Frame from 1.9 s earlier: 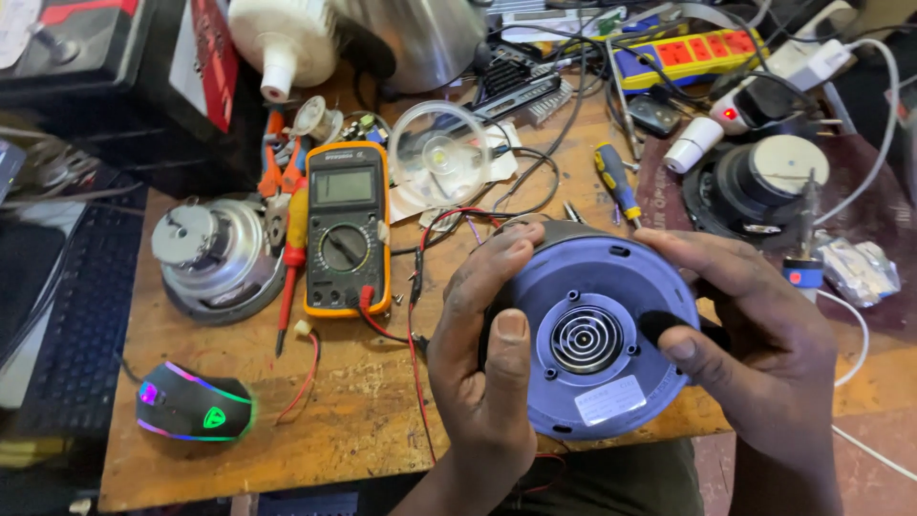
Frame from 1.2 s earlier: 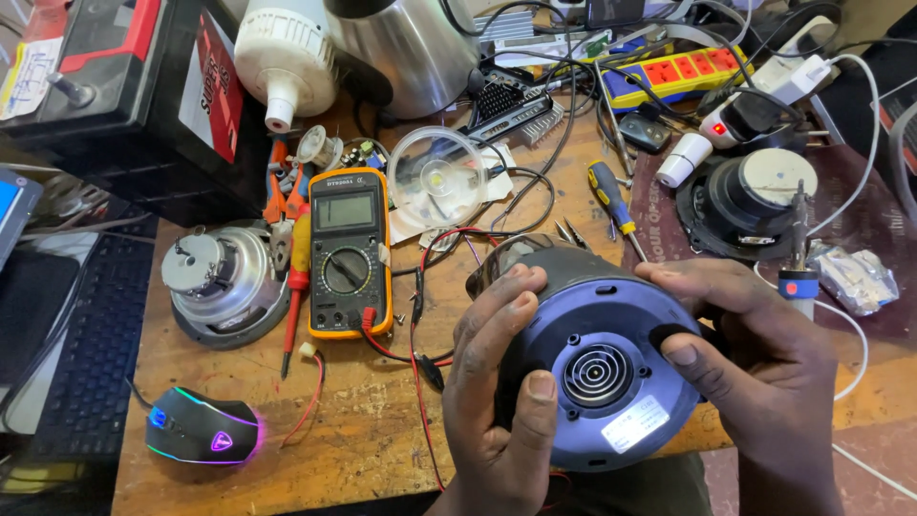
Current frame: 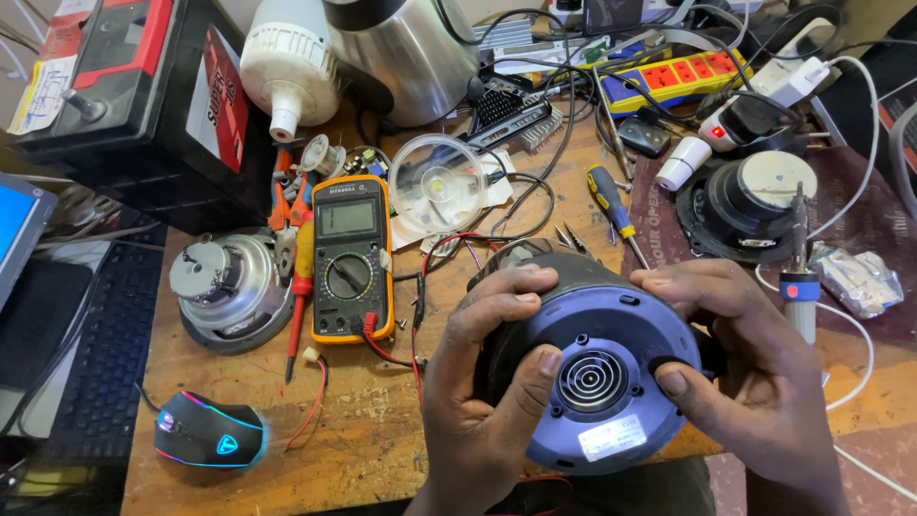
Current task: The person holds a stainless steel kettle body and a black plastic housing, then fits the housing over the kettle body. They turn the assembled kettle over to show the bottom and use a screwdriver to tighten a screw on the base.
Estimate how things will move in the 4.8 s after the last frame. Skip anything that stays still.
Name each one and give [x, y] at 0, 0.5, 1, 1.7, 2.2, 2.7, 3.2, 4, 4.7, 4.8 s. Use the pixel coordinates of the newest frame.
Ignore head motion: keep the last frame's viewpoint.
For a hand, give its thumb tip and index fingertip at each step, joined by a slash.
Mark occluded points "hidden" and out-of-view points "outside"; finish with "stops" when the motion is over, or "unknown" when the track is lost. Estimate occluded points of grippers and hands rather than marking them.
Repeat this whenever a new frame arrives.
left hand: [547, 349]/[536, 309] [526, 354]/[527, 315] [517, 333]/[512, 287] [533, 348]/[520, 301] [537, 347]/[523, 304] [539, 338]/[526, 293] [546, 326]/[553, 274] [521, 323]/[551, 266] [527, 318]/[550, 265] [529, 322]/[548, 265]
right hand: [659, 367]/[656, 290] [651, 339]/[649, 284] [646, 364]/[628, 262] [658, 354]/[644, 274] [663, 350]/[648, 277] [651, 398]/[646, 277] [662, 376]/[652, 293] [706, 342]/[672, 296] stops

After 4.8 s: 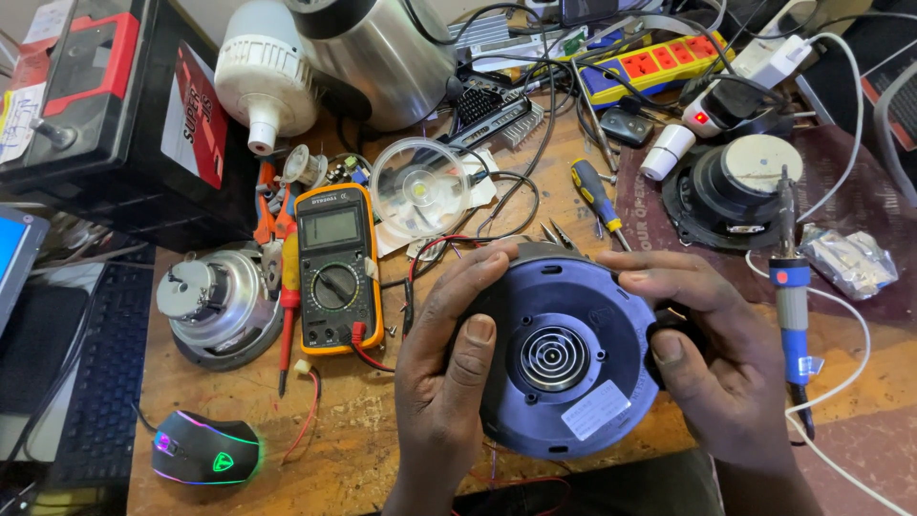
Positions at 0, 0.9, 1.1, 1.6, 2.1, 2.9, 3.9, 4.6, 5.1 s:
kettle with round black base: [560, 354] [492, 327] [491, 309] [512, 271] stops
blue and yellow screwdriver: [613, 225] [617, 226] [602, 234] [707, 211] [616, 340] [595, 349] outside outside outside
small silver screw: hidden hidden hidden hidden hidden hidden [477, 193] [460, 198] [479, 217]
left hand: [482, 324]/[503, 264] [417, 305]/[419, 251] [411, 291]/[418, 239] [418, 244]/[436, 203] [297, 340]/[307, 320] [362, 360]/[360, 362] [477, 210]/[484, 179] [466, 219]/[451, 201] [484, 224]/[475, 200]
right hand: [665, 335]/[629, 284] [614, 255]/[617, 215] [614, 263]/[603, 222] [700, 223]/[664, 215] [623, 344]/[595, 313] [602, 351]/[576, 317] outside outside [535, 55]/[535, 38]

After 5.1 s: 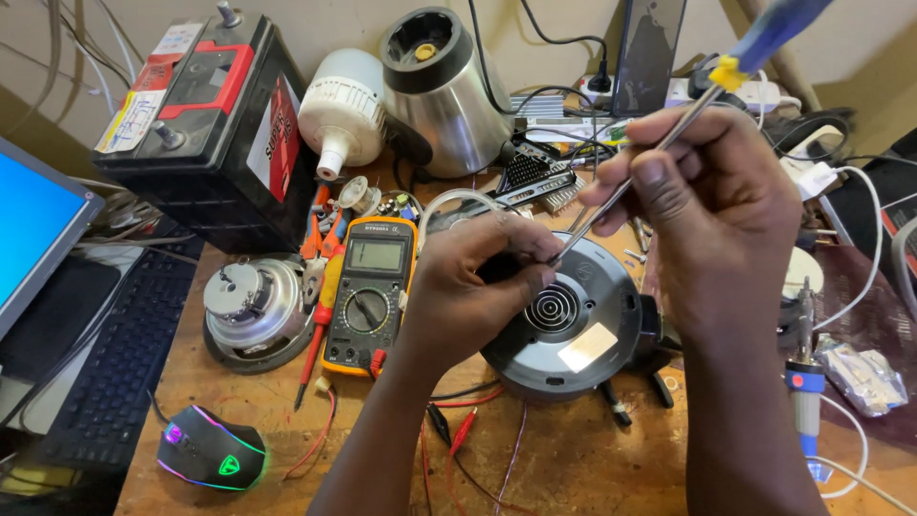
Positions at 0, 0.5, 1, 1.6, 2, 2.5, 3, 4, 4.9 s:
kettle with round black base: [559, 318] [559, 318] [561, 315] [565, 313] [567, 313] [567, 313] [571, 312] [558, 326] [565, 374]
blue and yellow screwdriver: [726, 76] [638, 92] [664, 83] [663, 101] [656, 108] [717, 84] [700, 93] [690, 112] [689, 193]
small silver screw: [552, 264] [563, 274] [558, 273] [541, 268] [545, 272] [560, 263] [563, 269] [559, 273] [542, 319]
left hand: [553, 270]/[552, 249] [560, 283]/[568, 226] [553, 270]/[556, 229] [525, 267]/[551, 226] [525, 267]/[558, 228] [538, 268]/[558, 226] [539, 292]/[563, 228] [568, 403]/[528, 266] [552, 418]/[515, 296]
right hand: [637, 153]/[636, 140] [586, 197]/[584, 149] [600, 180]/[599, 148] [593, 185]/[588, 154] [596, 188]/[580, 154] [634, 166]/[631, 138] [623, 173]/[628, 136] [616, 181]/[617, 154] [624, 235]/[633, 217]

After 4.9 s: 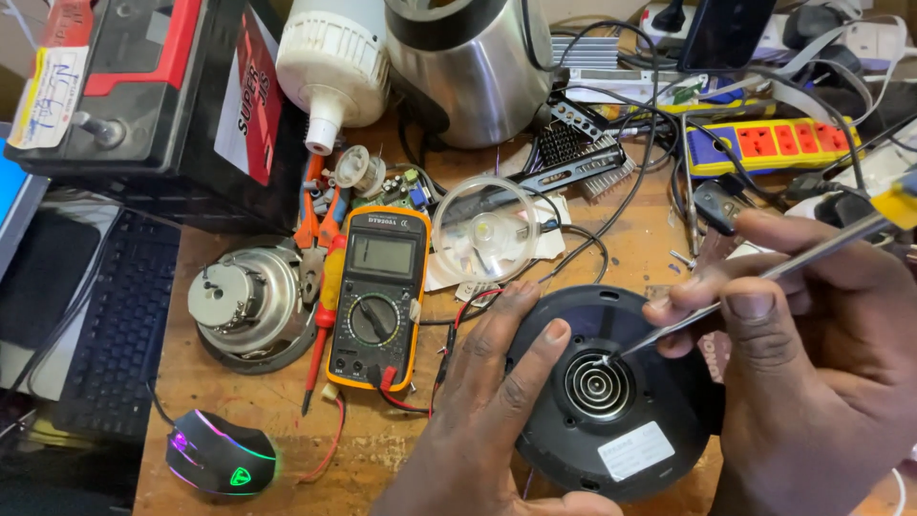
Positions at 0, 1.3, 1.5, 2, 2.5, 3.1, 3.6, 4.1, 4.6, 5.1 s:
kettle with round black base: [606, 390] [567, 364] [578, 364] [581, 369] [584, 364] stops
blue and yellow screwdriver: [894, 209] [904, 312] [914, 300] outside outside outside outside outside outside outside
small silver screw: [602, 361] [649, 371] [645, 365] [640, 362] [629, 367] [639, 361] [638, 354] [632, 350] [636, 349] [626, 346]
left hand: [612, 510]/[565, 327] [648, 430]/[551, 319] [671, 447]/[553, 304] [609, 489]/[598, 314] [615, 485]/[594, 330] [613, 484]/[595, 336] [616, 474]/[549, 413] [634, 478]/[558, 405] [634, 480]/[606, 349] [630, 481]/[598, 350]
right hand: [755, 264]/[761, 223] [861, 315]/[854, 266] [851, 307]/[833, 253] [813, 312]/[824, 263] [758, 299]/[768, 250] [791, 297]/[806, 240] [818, 297]/[811, 239] [814, 297]/[808, 236] [821, 294]/[813, 229] [811, 302]/[799, 246]

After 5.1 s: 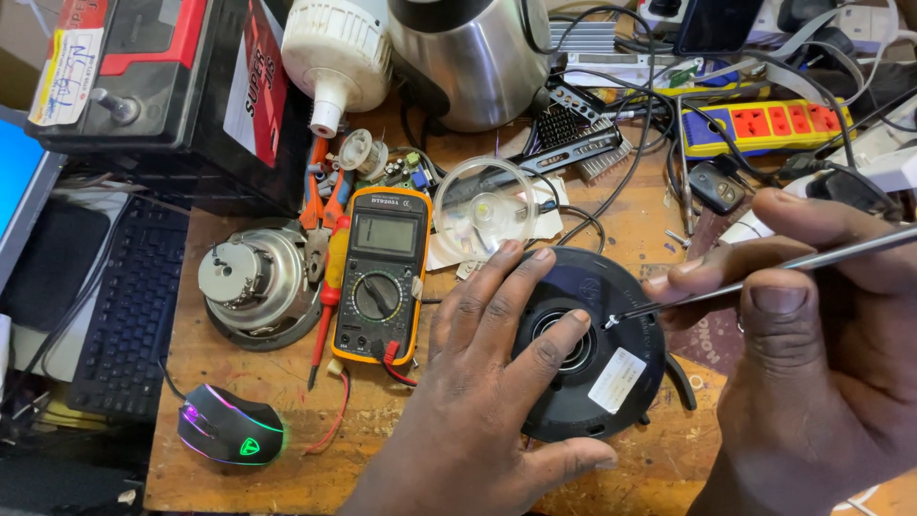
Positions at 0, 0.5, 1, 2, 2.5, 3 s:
kettle with round black base: [579, 343] [585, 342] [525, 317] [525, 317] [525, 317] [515, 331]
blue and yellow screwdriver: [901, 236] outside outside [665, 263] [607, 264] [607, 264]
small silver screw: [610, 321] [616, 337] [634, 369] hidden hidden hidden
left hand: [616, 457]/[585, 328] [634, 457]/[601, 328] [633, 382]/[627, 368] [419, 308]/[425, 289] [432, 311]/[420, 325] [409, 358]/[423, 287]
right hand: [790, 271]/[783, 218] [834, 268]/[822, 200] [894, 305]/[859, 225] [659, 304]/[661, 276] [669, 303]/[673, 276] [559, 416]/[548, 330]

